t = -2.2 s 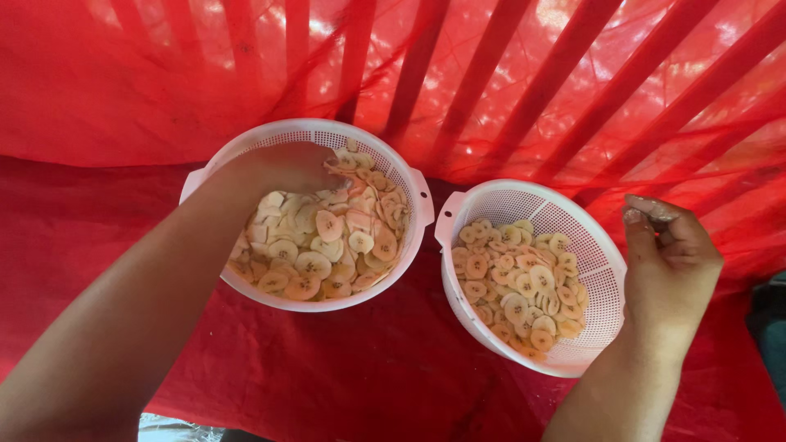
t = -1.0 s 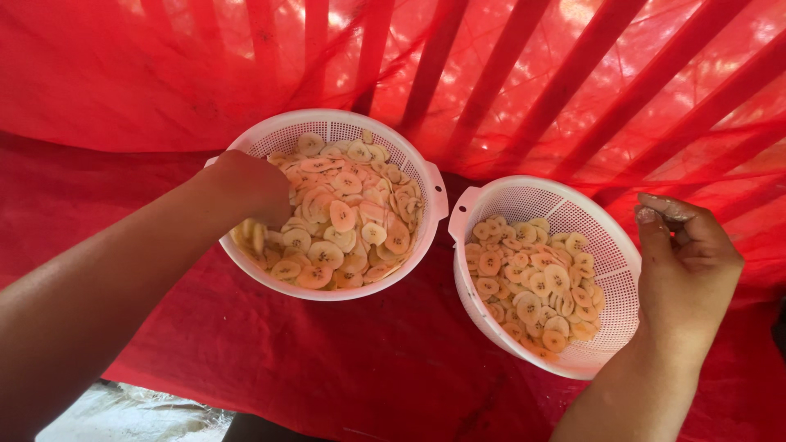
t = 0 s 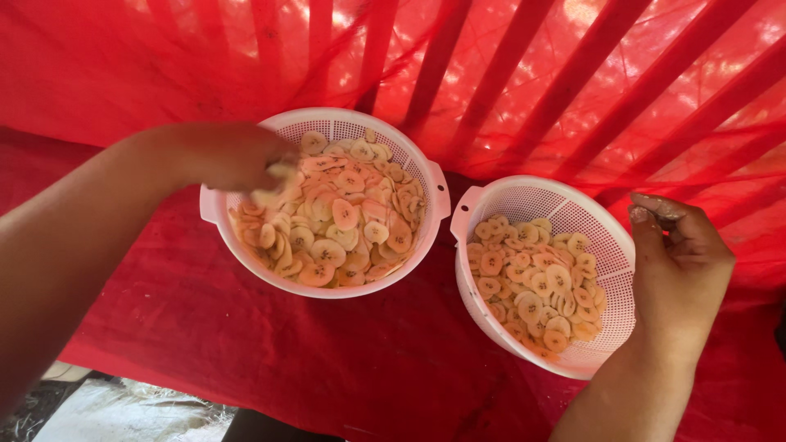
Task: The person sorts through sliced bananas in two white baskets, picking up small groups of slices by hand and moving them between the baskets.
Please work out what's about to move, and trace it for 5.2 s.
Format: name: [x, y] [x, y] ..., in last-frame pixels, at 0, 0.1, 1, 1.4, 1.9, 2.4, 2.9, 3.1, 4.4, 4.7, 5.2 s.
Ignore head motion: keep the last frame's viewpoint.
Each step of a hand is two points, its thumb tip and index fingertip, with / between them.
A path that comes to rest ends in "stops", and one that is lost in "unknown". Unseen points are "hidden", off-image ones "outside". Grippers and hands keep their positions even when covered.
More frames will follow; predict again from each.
small bunch of banana slices: [275, 182] [322, 163] [579, 198] [578, 204] [568, 201] [568, 216] [568, 213] [579, 224] [575, 217] [567, 208] [573, 217]
left hand: [280, 184]/[301, 161] [333, 158]/[333, 151] [573, 198]/[576, 183] [572, 207]/[581, 192] [557, 198]/[569, 186] [561, 201]/[582, 205] [565, 206]/[586, 212] [567, 208]/[586, 212] [566, 239]/[586, 208] [563, 212]/[579, 200] [564, 212]/[580, 207]
right hand: [639, 210]/[642, 198] [637, 212]/[640, 200] [638, 225]/[652, 203] [595, 228]/[608, 194] [640, 216]/[643, 196] [577, 237]/[580, 198] [579, 230]/[586, 203] [639, 210]/[642, 192] [641, 214]/[636, 196] [589, 241]/[594, 206] [634, 214]/[635, 188]

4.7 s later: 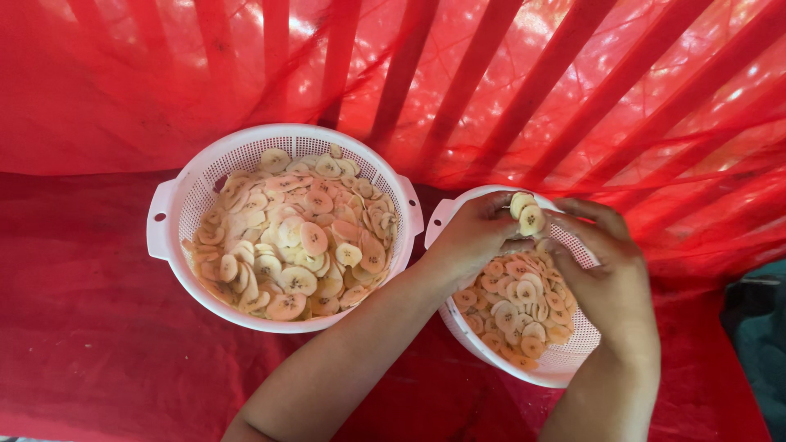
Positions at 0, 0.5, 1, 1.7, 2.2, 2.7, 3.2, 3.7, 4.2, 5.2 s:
small bunch of banana slices: [527, 214] [533, 222] [526, 218] [530, 218] [538, 217] [546, 223] hidden hidden hidden hidden
large bunch of banana slices: hidden hidden hidden hidden hidden hidden hidden [236, 266] [244, 274] [353, 161]
left hand: [524, 217]/[538, 205] [525, 218]/[539, 212] [522, 210]/[542, 210] [514, 210]/[518, 200] [521, 213]/[524, 205] [541, 226]/[529, 217] [375, 170]/[385, 137] [240, 283]/[250, 245] [242, 300]/[265, 260] [348, 155]/[352, 141]
right hand: [550, 246]/[554, 212] [589, 218]/[588, 193] [543, 232]/[540, 209] [581, 219]/[583, 199] [552, 233]/[558, 213] [557, 229]/[561, 206] [595, 215]/[593, 210] [588, 213]/[590, 206] [588, 211]/[589, 205] [573, 219]/[575, 207]

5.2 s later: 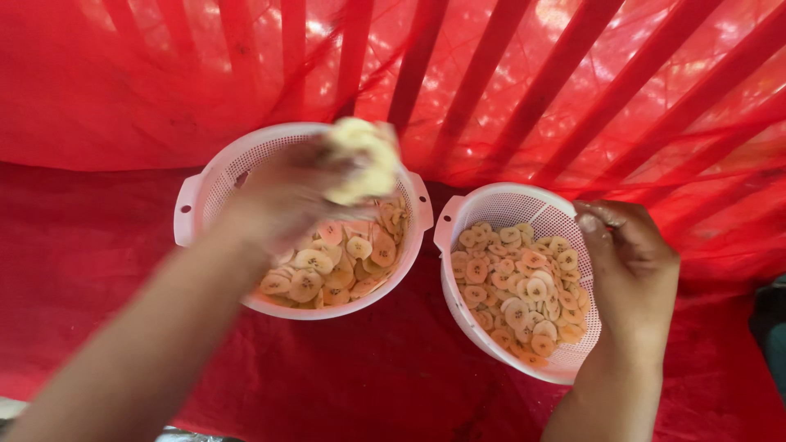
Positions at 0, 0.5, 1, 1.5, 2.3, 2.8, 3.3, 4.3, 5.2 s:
large bunch of banana slices: [361, 161] [536, 192] [527, 188] [517, 195] [513, 195] [515, 195] [517, 197] [515, 190] [543, 194]
left hand: [355, 156]/[361, 142] [529, 197]/[543, 184] [526, 198]/[534, 175] [519, 205]/[531, 188] [517, 207]/[524, 190] [521, 208]/[527, 188] [524, 208]/[523, 187] [526, 208]/[522, 184] [537, 214]/[549, 186]
right hand: [584, 219]/[587, 206] [534, 234]/[543, 200] [536, 226]/[543, 196] [535, 228]/[539, 206] [536, 236]/[530, 213] [537, 235]/[540, 215] [593, 209]/[606, 194] [529, 237]/[534, 200] [553, 227]/[564, 198]

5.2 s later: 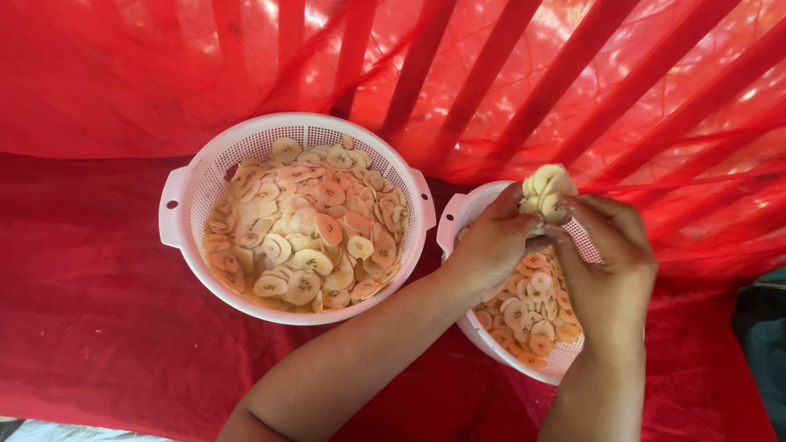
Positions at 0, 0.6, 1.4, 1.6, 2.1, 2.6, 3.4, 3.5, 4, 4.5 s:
large bunch of banana slices: [547, 194] [548, 203] [529, 196] [529, 197] [533, 203] [544, 212] [542, 194] [542, 194] [543, 197] [547, 200]
left hand: [540, 214]/[552, 186] [538, 209]/[549, 190] [530, 197]/[536, 186] [527, 196]/[535, 189] [517, 196]/[538, 195] [529, 206]/[550, 205] [522, 196]/[544, 196] [521, 195]/[544, 195] [523, 194]/[546, 192] [528, 197]/[551, 197]
right hand: [559, 228]/[572, 199] [584, 219]/[586, 199] [612, 221]/[622, 205] [557, 229]/[567, 198] [561, 227]/[573, 199] [600, 213]/[600, 197] [543, 232]/[545, 205] [549, 231]/[547, 205] [611, 213]/[611, 198] [558, 233]/[571, 193]

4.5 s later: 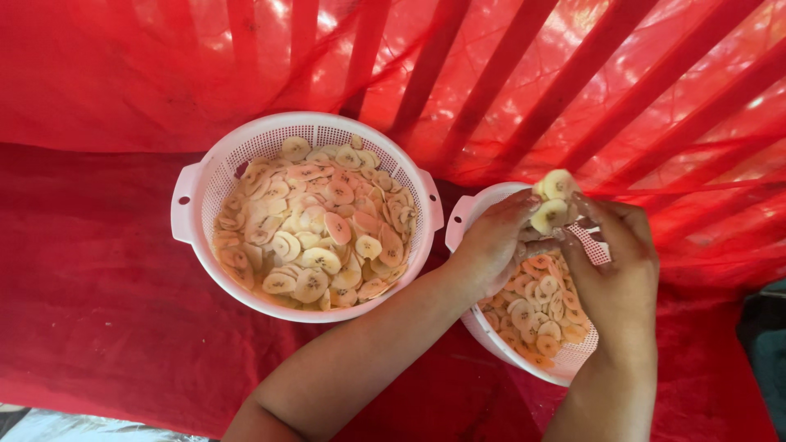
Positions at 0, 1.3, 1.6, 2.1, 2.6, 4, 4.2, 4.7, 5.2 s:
large bunch of banana slices: [554, 201] [552, 198] [543, 197] [550, 203] [539, 198] [553, 219] [548, 221] [549, 224] [526, 199]
left hand: [535, 198]/[558, 199] [537, 216]/[558, 197] [534, 210]/[549, 196] [536, 204]/[553, 199] [537, 208]/[547, 193] [542, 210]/[559, 212] [538, 209]/[556, 214] [540, 215]/[556, 215] [509, 190]/[528, 189]
right hand: [565, 235]/[579, 194] [557, 237]/[560, 213] [572, 231]/[579, 220] [554, 235]/[572, 205] [611, 222]/[647, 208] [556, 235]/[571, 204] [559, 234]/[576, 216] [556, 238]/[570, 208] [614, 220]/[634, 219]

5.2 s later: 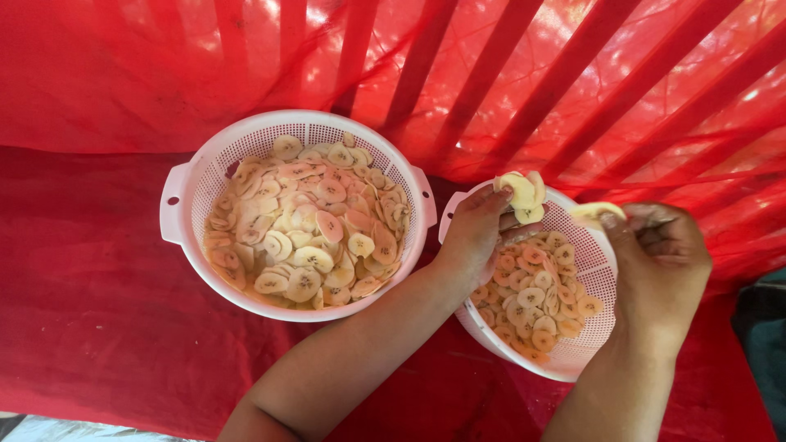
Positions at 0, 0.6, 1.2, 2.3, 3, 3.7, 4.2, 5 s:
large bunch of banana slices: [522, 196] [553, 220] [553, 224] [547, 230] [553, 222] [545, 209] [565, 246] [567, 234]
left hand: [505, 188]/[524, 187] [542, 214]/[561, 216] [543, 218]/[561, 226] [538, 209]/[555, 223] [545, 218]/[558, 211] [546, 226]/[546, 196] [552, 257]/[573, 234] [548, 240]/[573, 164]
right hand: [609, 217]/[628, 215] [555, 231]/[570, 206] [553, 234]/[564, 211] [560, 246]/[571, 228] [577, 232]/[584, 204] [615, 224]/[631, 216] [573, 228]/[579, 216] [585, 235]/[593, 212]

